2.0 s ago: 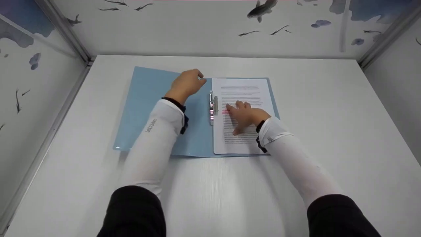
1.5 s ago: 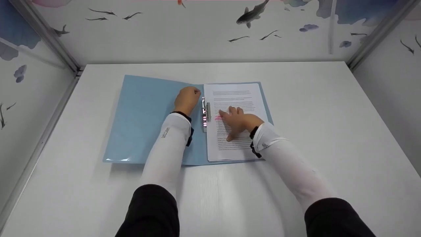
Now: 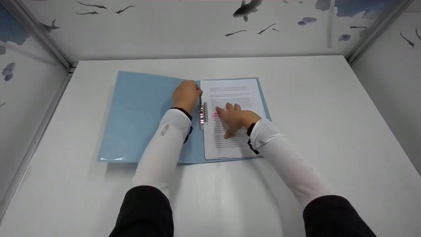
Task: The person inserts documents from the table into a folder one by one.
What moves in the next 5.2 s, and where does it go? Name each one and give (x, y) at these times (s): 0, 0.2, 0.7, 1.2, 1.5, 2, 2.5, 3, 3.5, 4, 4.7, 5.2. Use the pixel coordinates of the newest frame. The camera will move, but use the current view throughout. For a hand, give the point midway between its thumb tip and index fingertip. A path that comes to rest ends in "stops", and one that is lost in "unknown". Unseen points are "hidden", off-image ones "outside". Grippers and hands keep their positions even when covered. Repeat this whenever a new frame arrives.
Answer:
left hand: (203, 94) (204, 95) (205, 101) (208, 109) (208, 112) (205, 113) (204, 114) (202, 114) (202, 116) stops

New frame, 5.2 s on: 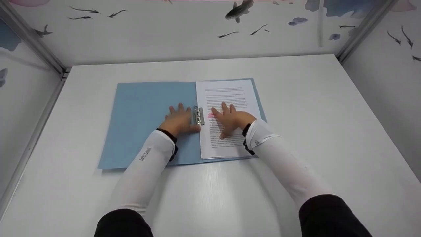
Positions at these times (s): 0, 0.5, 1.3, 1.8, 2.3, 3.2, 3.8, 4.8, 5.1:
light blue folder with metal clip: (186, 122) (186, 122) (186, 122) (184, 121) (188, 117) (204, 116) (214, 116) (229, 107) (231, 112)
left hand: (199, 119) (174, 125) (123, 132) (114, 129) (122, 105) (164, 89) (185, 98) (212, 117) (216, 126)

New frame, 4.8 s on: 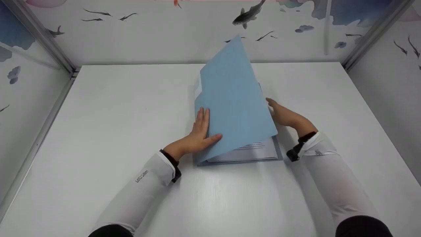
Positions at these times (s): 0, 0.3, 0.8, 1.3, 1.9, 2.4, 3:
light blue folder with metal clip: (234, 111) (236, 115) (235, 118) (234, 121) (232, 117) (228, 104) (226, 93)
left hand: (217, 120) (220, 129) (223, 139) (221, 146) (222, 145) (218, 133) (214, 123)
right hand: (268, 106) (284, 95) (255, 135) (246, 150) (244, 145) (245, 135) (241, 125)

